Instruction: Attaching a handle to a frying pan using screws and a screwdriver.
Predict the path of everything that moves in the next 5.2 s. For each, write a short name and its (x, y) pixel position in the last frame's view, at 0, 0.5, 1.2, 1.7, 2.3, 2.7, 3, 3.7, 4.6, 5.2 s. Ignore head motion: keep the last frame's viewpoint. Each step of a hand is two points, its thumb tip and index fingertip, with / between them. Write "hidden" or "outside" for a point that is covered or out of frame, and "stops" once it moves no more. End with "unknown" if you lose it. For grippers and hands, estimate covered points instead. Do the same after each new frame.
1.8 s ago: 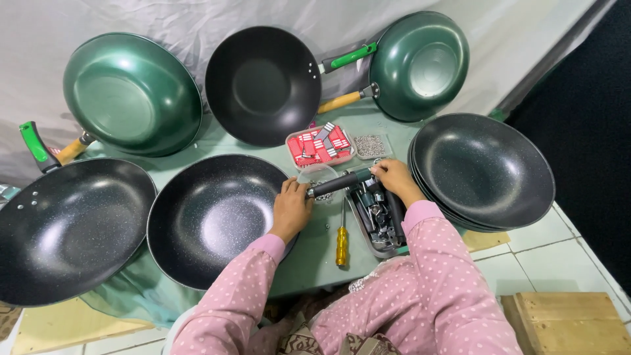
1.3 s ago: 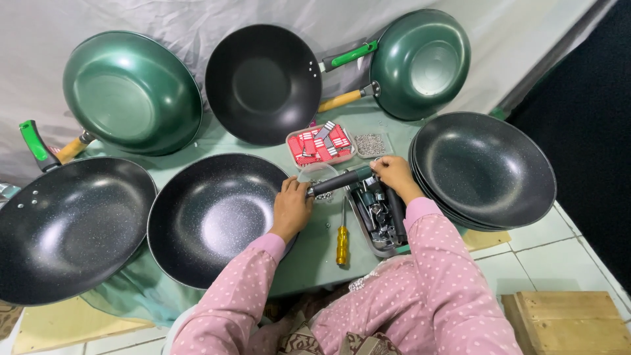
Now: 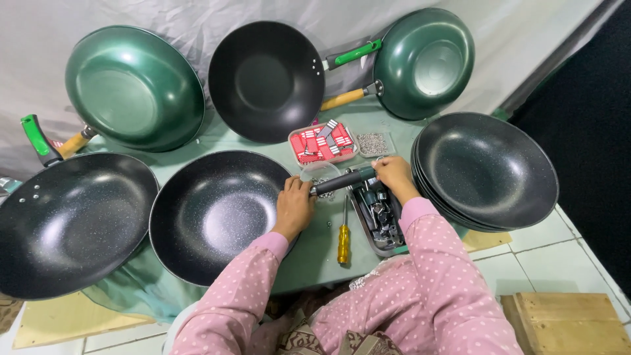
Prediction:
red and white patterned tag: hidden hidden hidden hidden hidden hidden hidden (319, 137) (278, 199) (263, 207)
short silver ball chain: hidden hidden hidden hidden hidden (362, 131) (362, 126) (358, 123) (288, 188) (284, 204)
left hand: (314, 199)/(311, 187) (314, 200)/(312, 188) (358, 155)/(359, 148) (370, 162)/(369, 153) (348, 152)/(350, 146) (333, 158)/(334, 153) (325, 155)/(332, 153) (335, 148)/(326, 135) (286, 182)/(284, 182) (276, 194)/(269, 190)
right hand: (374, 164)/(374, 167) (383, 154)/(383, 153) (375, 145)/(373, 144) (373, 150)/(365, 150) (372, 142)/(371, 144) (367, 123)/(366, 123) (367, 117)/(366, 117) (357, 115)/(358, 113) (290, 190)/(289, 187) (292, 213)/(287, 205)

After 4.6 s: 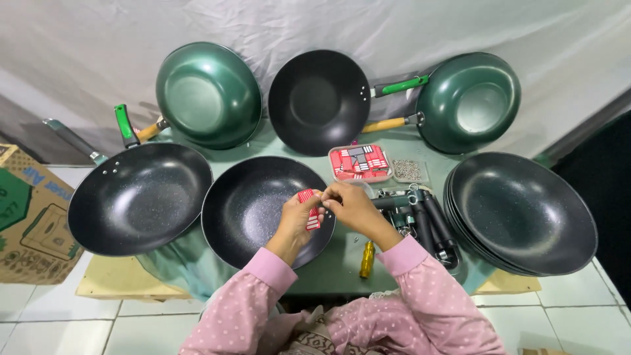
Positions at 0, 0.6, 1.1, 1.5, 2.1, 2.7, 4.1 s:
red and white patterned tag: (312, 208) (297, 213) (291, 208) (306, 215) (312, 218) (316, 213) (328, 231)
short silver ball chain: (323, 200) (316, 214) (313, 218) (318, 216) (330, 200) (339, 210) (335, 213)
left hand: (322, 194)/(319, 193) (311, 203)/(304, 199) (304, 202)/(297, 193) (318, 208)/(313, 202) (326, 216)/(321, 208) (321, 213)/(325, 213) (333, 224)/(337, 216)
right hand: (325, 202)/(324, 200) (322, 224)/(319, 215) (323, 228)/(321, 227) (320, 226)/(321, 226) (339, 205)/(334, 202) (344, 209)/(340, 203) (337, 212)/(335, 210)

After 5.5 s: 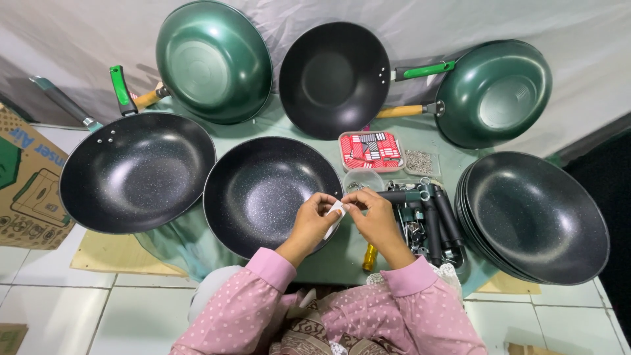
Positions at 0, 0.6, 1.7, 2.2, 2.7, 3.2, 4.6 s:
red and white patterned tag: (333, 219) (333, 218) (324, 208) (320, 204) (323, 214) (329, 218) hidden
short silver ball chain: (343, 204) (341, 201) (334, 200) (333, 196) (334, 200) (336, 200) (345, 199)
left hand: (341, 214)/(338, 204) (336, 203)/(343, 197) (329, 193)/(327, 184) (322, 185)/(322, 184) (327, 187)/(325, 191) (326, 190)/(326, 193) (343, 202)/(344, 203)
right hand: (345, 206)/(342, 203) (347, 206)/(343, 200) (341, 206)/(339, 198) (343, 204)/(341, 198) (345, 202)/(342, 197) (345, 201)/(342, 195) (348, 195)/(346, 188)

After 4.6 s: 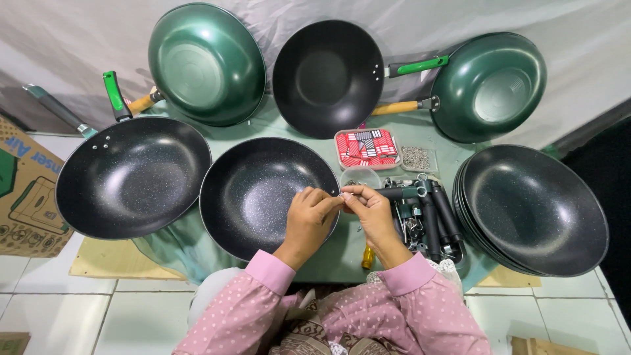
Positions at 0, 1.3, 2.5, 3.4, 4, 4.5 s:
red and white patterned tag: hidden (351, 202) hidden (342, 240) (347, 233) (343, 232)
short silver ball chain: (342, 198) (355, 200) (357, 212) (352, 221) stops
left hand: (340, 202)/(341, 203) (354, 207)/(354, 214) (356, 215)/(355, 212) (349, 219)/(346, 215) (341, 220)/(343, 213) (342, 219)/(342, 218)
right hand: (345, 194)/(343, 188) (357, 200)/(356, 191) (359, 217)/(356, 205) (360, 215)/(356, 216) (355, 205)/(353, 207) (356, 205)/(355, 206)

